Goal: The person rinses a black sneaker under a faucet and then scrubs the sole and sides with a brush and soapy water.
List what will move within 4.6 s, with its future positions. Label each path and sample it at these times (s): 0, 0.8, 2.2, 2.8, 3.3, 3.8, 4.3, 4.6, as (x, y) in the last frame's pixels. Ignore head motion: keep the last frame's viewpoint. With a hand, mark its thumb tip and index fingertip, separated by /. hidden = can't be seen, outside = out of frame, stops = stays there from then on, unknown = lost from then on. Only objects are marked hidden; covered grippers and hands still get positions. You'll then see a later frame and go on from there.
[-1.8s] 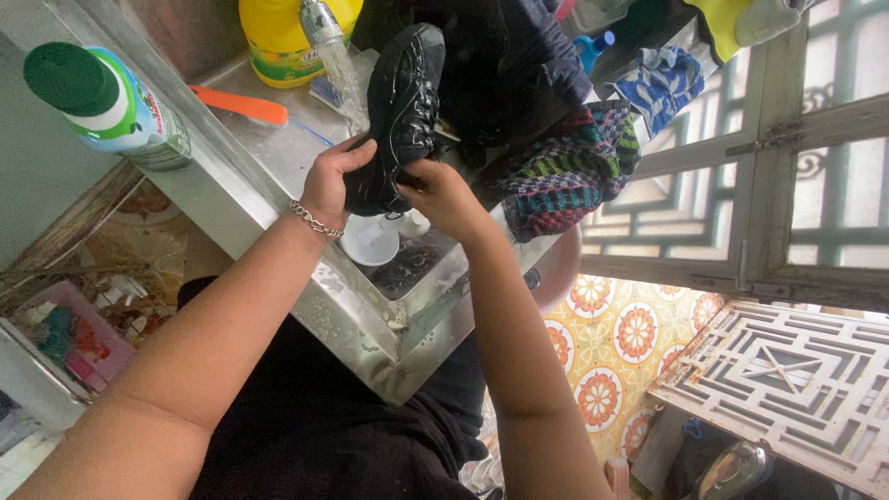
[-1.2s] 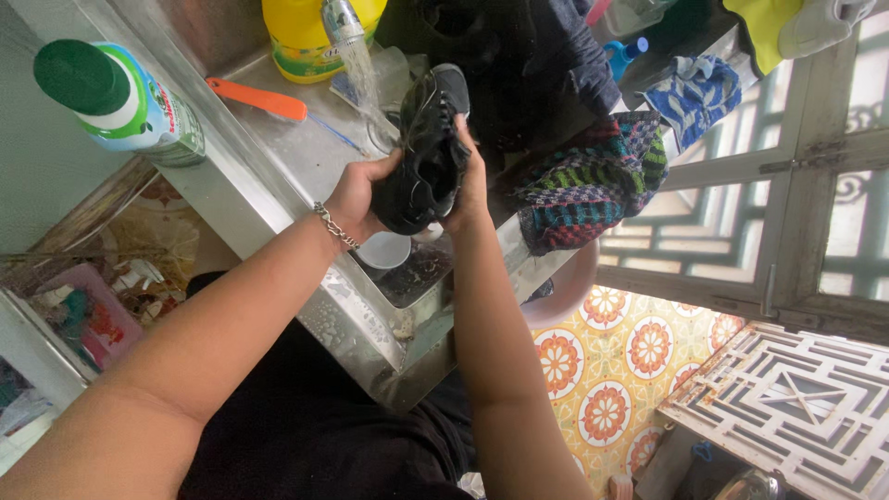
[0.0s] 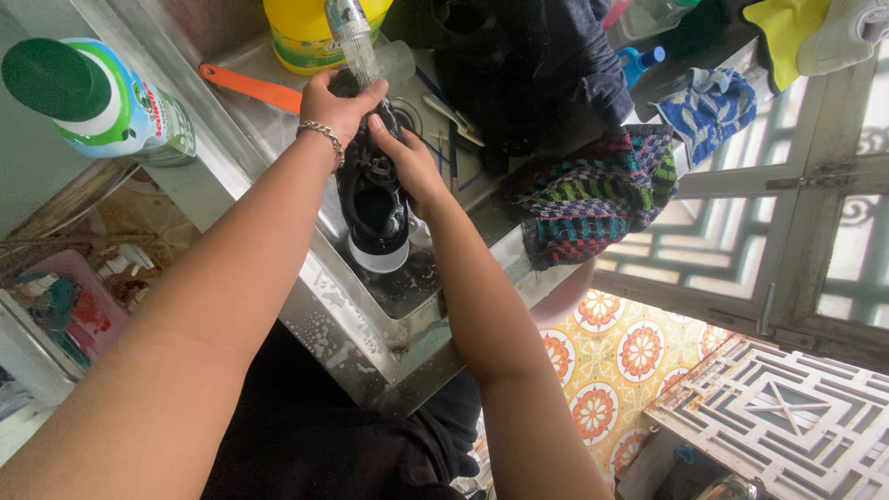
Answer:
black lace-up sneaker with flat patterned sole: (371, 169) (375, 166) (382, 133) (392, 104) (408, 97) (424, 85) (427, 84) (438, 83)
left hand: (382, 86)/(355, 77) (352, 87)/(352, 65) (368, 87)/(374, 69) (389, 58)/(372, 77) (357, 74)/(367, 65) (374, 108)/(375, 93) (362, 98)/(380, 83) (380, 123)/(374, 97)
right hand: (377, 121)/(369, 135) (382, 128)/(387, 126) (384, 121)/(390, 117) (392, 96)/(403, 90) (416, 93)/(428, 90) (429, 86)/(446, 84) (437, 83)/(451, 83) (444, 84)/(468, 85)

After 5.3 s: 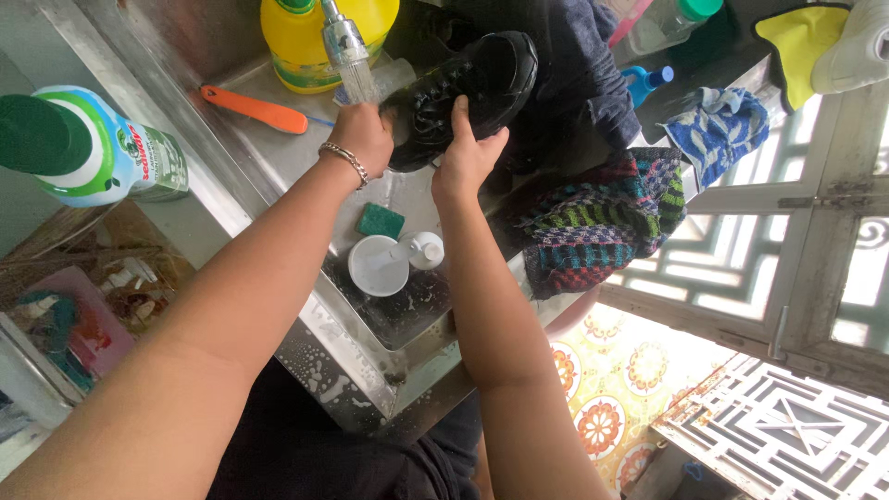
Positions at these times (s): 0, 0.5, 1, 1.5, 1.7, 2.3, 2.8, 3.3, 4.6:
black lace-up sneaker with flat patterned sole: (454, 100) (440, 88) (399, 137) (440, 97) (426, 110) (404, 134) stops
left hand: (391, 109)/(381, 118) (380, 114)/(389, 106) (392, 112)/(407, 115) (414, 141)/(396, 153) (409, 125)/(383, 135) (402, 100)/(392, 121) (410, 97)/(390, 118) (392, 86)/(382, 111) (384, 94)/(392, 109)
right hand: (463, 101)/(482, 103) (440, 101)/(472, 102) (406, 157)/(435, 142) (440, 100)/(463, 97) (440, 106)/(445, 110) (409, 123)/(439, 106) (419, 119)/(442, 113) (405, 123)/(434, 113) (412, 123)/(437, 108)

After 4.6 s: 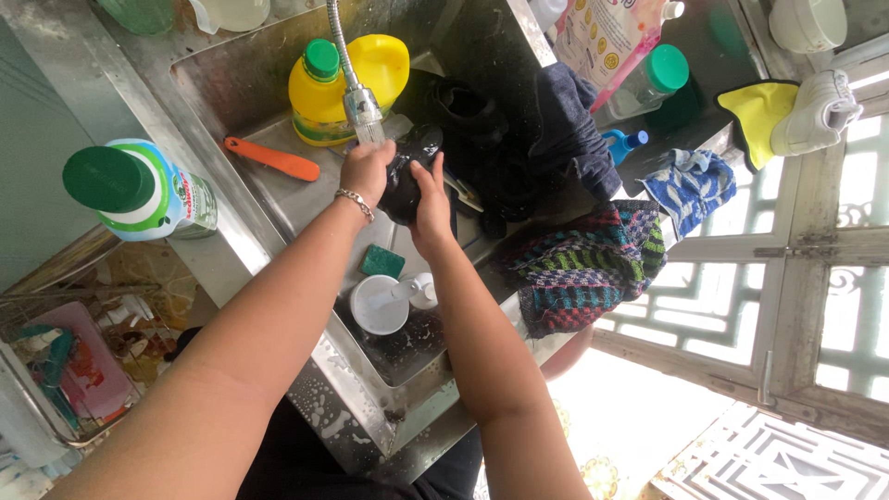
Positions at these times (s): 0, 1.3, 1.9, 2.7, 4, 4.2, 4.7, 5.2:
left hand: (391, 138)/(397, 152) (417, 144)/(390, 165) (418, 133)/(389, 170) (380, 113)/(380, 144) (400, 133)/(379, 154) (407, 138)/(389, 158) (405, 138)/(392, 158) (394, 130)/(393, 159)

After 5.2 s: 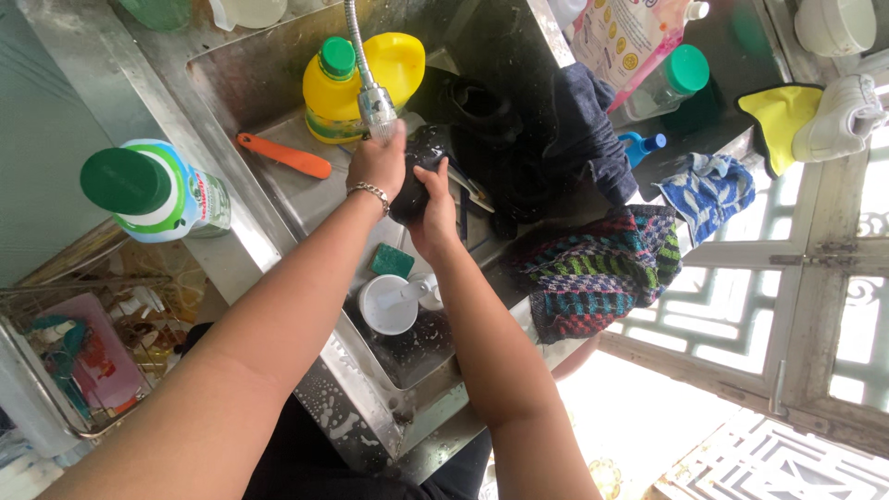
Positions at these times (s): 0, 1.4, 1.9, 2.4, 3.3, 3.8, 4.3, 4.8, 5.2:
black lace-up sneaker with flat patterned sole: (417, 172) (413, 186) (409, 189) (420, 170) (447, 134) (395, 224) (408, 210) (396, 220) (398, 224)
left hand: (402, 127)/(400, 156) (439, 192)/(411, 200) (365, 182)/(369, 171) (378, 169)/(373, 180) (387, 154)/(398, 148) (397, 173)/(399, 169) (377, 153)/(375, 158) (391, 159)/(374, 166) (381, 146)/(368, 156)
right hand: (420, 170)/(443, 155) (436, 148)/(391, 173) (413, 167)/(409, 164) (421, 167)/(420, 159) (448, 153)/(470, 132) (417, 220)/(411, 213) (409, 195)/(408, 192) (384, 200)/(400, 199) (383, 217)/(391, 199)

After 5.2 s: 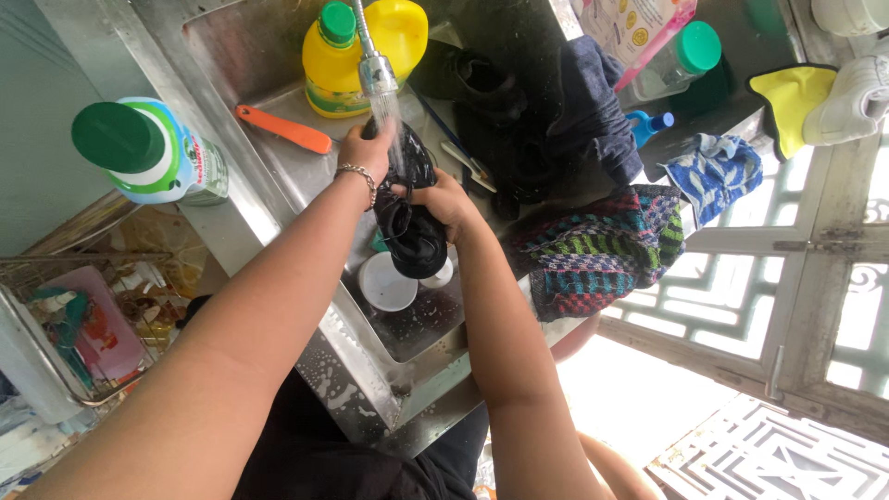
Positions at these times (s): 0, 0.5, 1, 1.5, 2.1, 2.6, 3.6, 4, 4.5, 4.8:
black lace-up sneaker with flat patterned sole: (408, 199) (408, 187) (407, 173) (400, 162) (457, 104) (376, 167) (527, 354) (553, 328) (544, 331) (544, 331)
black sneaker with chunky lugged sole: (486, 86) (486, 86) (486, 86) (486, 86) (486, 86) (486, 86) (486, 86) (486, 86) (486, 86) (503, 104)
left hand: (395, 118)/(380, 130) (386, 125)/(395, 123) (394, 122)/(383, 94) (397, 119)/(389, 99) (397, 129)/(421, 137) (365, 95)/(397, 96) outside (605, 305)/(597, 281) (514, 37)/(481, 17) (530, 71)/(510, 82)
right hand: (394, 190)/(403, 173) (401, 177)/(408, 164) (398, 161)/(412, 153) (394, 156)/(403, 144) (452, 112)/(469, 108) (406, 273)/(440, 189) (556, 348)/(539, 336) (565, 320)/(564, 318) (525, 401)/(547, 397) (553, 409)/(574, 401)

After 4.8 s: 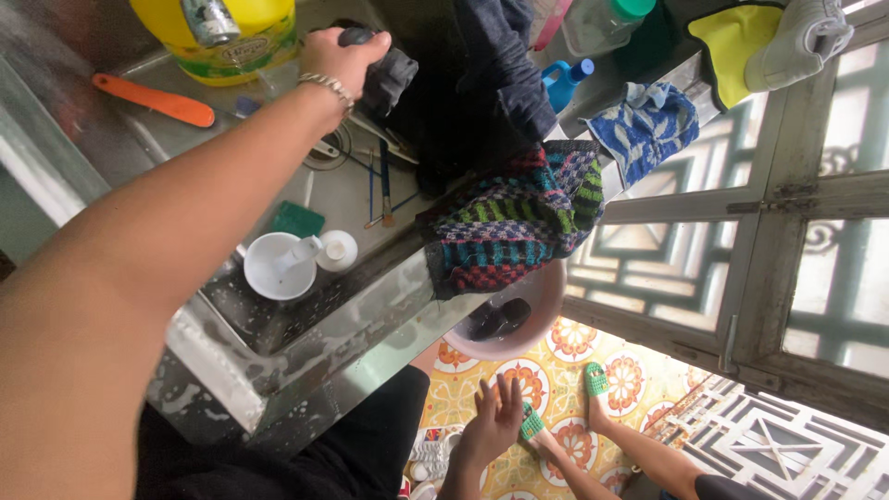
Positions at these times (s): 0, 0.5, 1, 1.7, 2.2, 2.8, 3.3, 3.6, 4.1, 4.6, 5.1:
black sneaker with chunky lugged sole: (378, 72) (153, 291) (177, 317) (121, 295) (132, 269) (129, 277) (113, 323) (101, 337) (121, 345) (177, 353) (190, 347)
white scrub brush with blue bristles: (278, 125) (278, 125) (278, 125) (278, 125) (275, 115) (272, 148) (284, 194) (292, 227) (310, 295) (235, 344) (223, 337)
left hand: (389, 30)/(377, 46) (116, 456)/(85, 434) (110, 433)/(63, 413) (72, 392)/(13, 346) (109, 375)/(59, 316) (82, 387)/(63, 299) (91, 439)/outside (90, 445)/outside (112, 453)/(7, 382) (174, 452)/(132, 365) (197, 444)/(155, 351)
right hand: (489, 392)/(513, 382) (283, 258)/(283, 235) (290, 248)/(282, 233) (301, 263)/(300, 248) (289, 158)/(294, 121) (310, 177)/(284, 144) (286, 284)/(290, 269) (246, 242)/(238, 230) (339, 327)/(331, 266) (280, 383)/(253, 341) (247, 353)/(228, 319)

